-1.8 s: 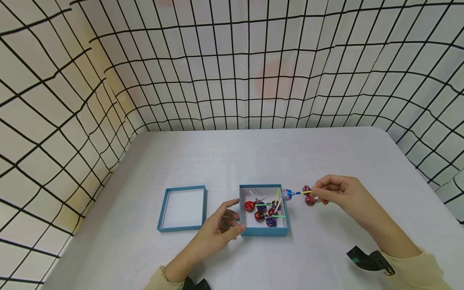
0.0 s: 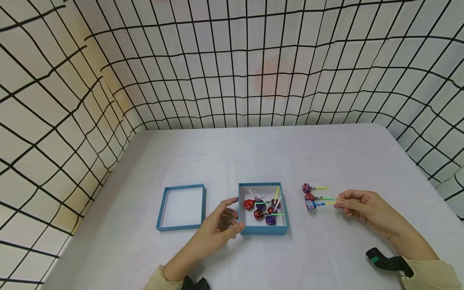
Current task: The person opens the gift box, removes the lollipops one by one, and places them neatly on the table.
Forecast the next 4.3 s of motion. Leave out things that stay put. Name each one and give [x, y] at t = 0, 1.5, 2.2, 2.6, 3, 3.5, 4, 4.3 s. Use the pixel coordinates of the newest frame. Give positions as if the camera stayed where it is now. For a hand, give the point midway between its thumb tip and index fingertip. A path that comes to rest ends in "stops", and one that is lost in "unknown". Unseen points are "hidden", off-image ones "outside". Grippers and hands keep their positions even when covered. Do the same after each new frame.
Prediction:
right hand: [341, 202] [337, 204] [337, 203] [337, 203] [337, 202] [338, 201] [330, 187] [315, 180]

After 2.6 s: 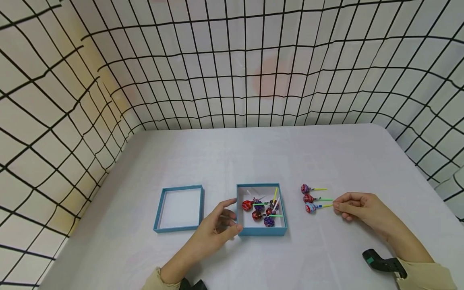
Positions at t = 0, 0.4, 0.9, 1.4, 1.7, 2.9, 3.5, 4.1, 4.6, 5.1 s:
right hand: [335, 204] [336, 203] [337, 202] [329, 188] [313, 181] [268, 183] [255, 189] [251, 192] [256, 189] [264, 189]

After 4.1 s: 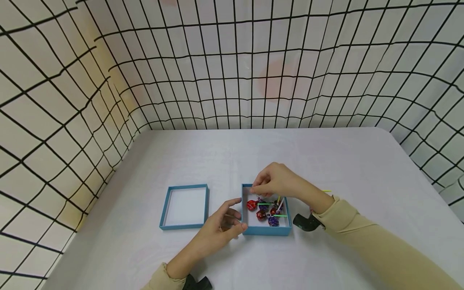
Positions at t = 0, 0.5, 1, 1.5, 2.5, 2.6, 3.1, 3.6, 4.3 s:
purple lollipop with white stick: [263, 206] [264, 205] [260, 203] [260, 201] [262, 200] [262, 198] [261, 195] [264, 193] [280, 193]
right hand: [256, 192] [261, 189] [269, 189] [271, 188] [275, 183] [275, 183] [277, 183] [284, 182] [303, 184]

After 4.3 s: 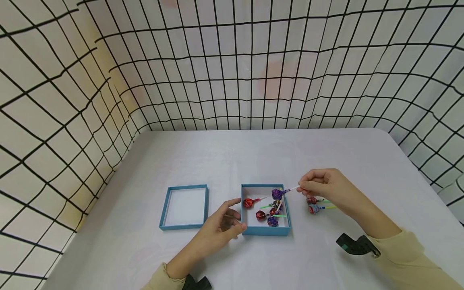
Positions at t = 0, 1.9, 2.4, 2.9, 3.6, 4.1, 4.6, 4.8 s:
purple lollipop with white stick: [279, 193] [311, 208] [314, 209] [317, 213] [320, 219] stops
right hand: [302, 185] [337, 202] [340, 205] [342, 207] [345, 213] [348, 218] stops

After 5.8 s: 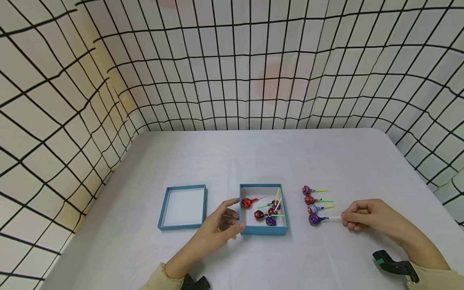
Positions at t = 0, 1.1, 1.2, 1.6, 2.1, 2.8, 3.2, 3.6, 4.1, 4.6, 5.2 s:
right hand: [345, 217] [330, 200] [327, 200] [305, 199] [283, 204] [279, 212] [279, 215] [279, 216] [280, 215] [280, 214] [282, 208]

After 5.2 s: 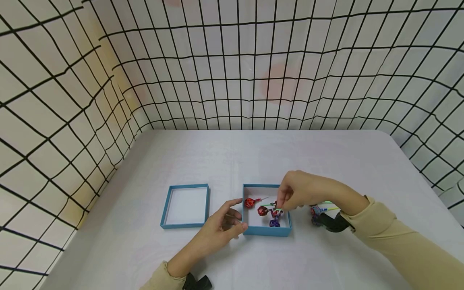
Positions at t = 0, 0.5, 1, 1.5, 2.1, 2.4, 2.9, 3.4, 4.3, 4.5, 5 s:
red lollipop with green stick: [264, 210] [272, 206] [283, 208] [296, 210] [310, 219] [319, 227] [322, 231] [323, 232] [323, 233] [324, 237] [326, 238]
right hand: [285, 209] [296, 205] [308, 207] [321, 209] [337, 219] [342, 225] [346, 229] stops

